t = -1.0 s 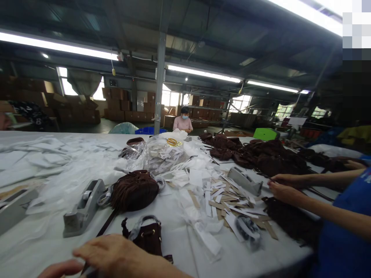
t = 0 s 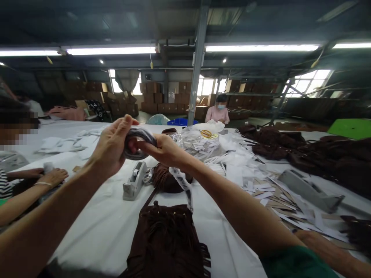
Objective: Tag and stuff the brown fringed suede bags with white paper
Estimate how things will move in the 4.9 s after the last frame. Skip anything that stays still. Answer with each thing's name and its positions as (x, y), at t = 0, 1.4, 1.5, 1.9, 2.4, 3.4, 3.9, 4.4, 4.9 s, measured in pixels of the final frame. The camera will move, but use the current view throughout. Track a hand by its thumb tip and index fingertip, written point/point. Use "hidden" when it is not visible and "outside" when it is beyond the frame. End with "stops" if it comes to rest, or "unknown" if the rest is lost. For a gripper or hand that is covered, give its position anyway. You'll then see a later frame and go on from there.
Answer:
coiled strap in clear plastic: (138, 144) (154, 169) (160, 162) (152, 185) (158, 193) (155, 210) (171, 205) (165, 208) (158, 213)
left hand: (135, 117)/(137, 125) (169, 154)/(165, 154) (164, 142)/(161, 147) (171, 170)/(166, 171) (168, 174)/(166, 176) (154, 199)/(159, 204) unknown

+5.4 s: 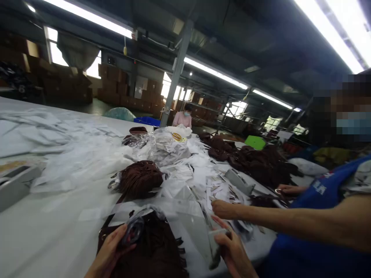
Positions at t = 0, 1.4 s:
grey tape dispenser: (206, 236) (211, 219)
right hand: (215, 231)/(211, 215) (190, 185)/(189, 190)

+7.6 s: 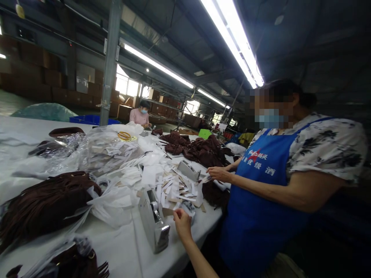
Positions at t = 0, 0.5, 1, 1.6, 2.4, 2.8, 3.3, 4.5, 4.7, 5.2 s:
coiled strap in clear plastic: hidden hidden outside (51, 267) (73, 251) (73, 249) (63, 252) (72, 261) (65, 268) (67, 272)
white and brown paper strip: (168, 212) (171, 216) (181, 201) (91, 263) (53, 253) (48, 258) (38, 260) (67, 267) (61, 270) (63, 270)
right hand: (173, 211)/(172, 211) (173, 218)/(176, 223) (182, 201)/(181, 202) (92, 267)/(92, 272) (62, 266)/(63, 268) (58, 266)/(61, 267) (60, 269)/(52, 274) (73, 250)/(75, 236) (69, 257)/(61, 256) (67, 267)/outside

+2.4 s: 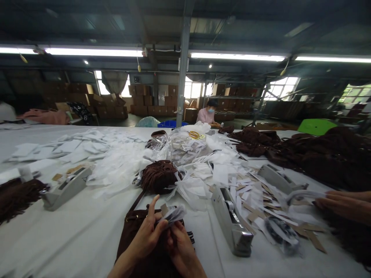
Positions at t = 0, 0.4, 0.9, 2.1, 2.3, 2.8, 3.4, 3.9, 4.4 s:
coiled strap in clear plastic: (174, 215) (174, 213) (170, 212) (174, 221) (171, 223) (173, 226) (172, 222) (177, 215) (179, 219)
white and brown paper strip: (165, 210) (163, 212) (160, 209) (172, 223) (169, 223) (171, 223) (170, 219) (172, 218) (171, 225)
left hand: (166, 219)/(159, 196) (167, 217)/(169, 219) (165, 215)/(166, 217) (174, 221)/(178, 225) (171, 224)/(177, 226) (171, 225)/(176, 229) (172, 219)/(173, 220) (174, 219)/(175, 221) (173, 222)/(174, 227)
right hand: (170, 221)/(169, 223) (168, 219)/(168, 222) (170, 221)/(166, 222) (174, 214)/(173, 205) (174, 217)/(169, 213) (173, 222)/(168, 226) (175, 220)/(166, 217) (253, 212)/(250, 214) (240, 223)/(243, 233)

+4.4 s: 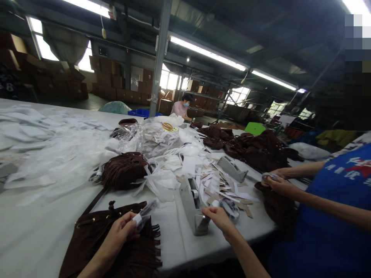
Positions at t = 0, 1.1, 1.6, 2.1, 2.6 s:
left hand: (140, 217)/(140, 221) (143, 219)/(144, 221) (142, 227)/(147, 218) (143, 227)/(149, 219) (145, 221)/(147, 217)
right hand: (202, 206)/(204, 214) (201, 237)/(201, 242) (143, 224)/(143, 230) (144, 216)/(147, 229) (148, 213)/(158, 212)

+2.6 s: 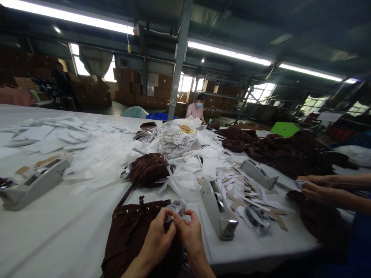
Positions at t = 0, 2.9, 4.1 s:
brown fringed suede bag: (139, 241) (139, 241) (157, 233)
coiled strap in clear plastic: (176, 212) (156, 194) (156, 194)
left hand: (174, 220)/(175, 216) (121, 190)/(119, 189) (111, 157)/(110, 157)
right hand: (176, 212)/(184, 213) (174, 215)/(169, 210) (158, 225)/(158, 211)

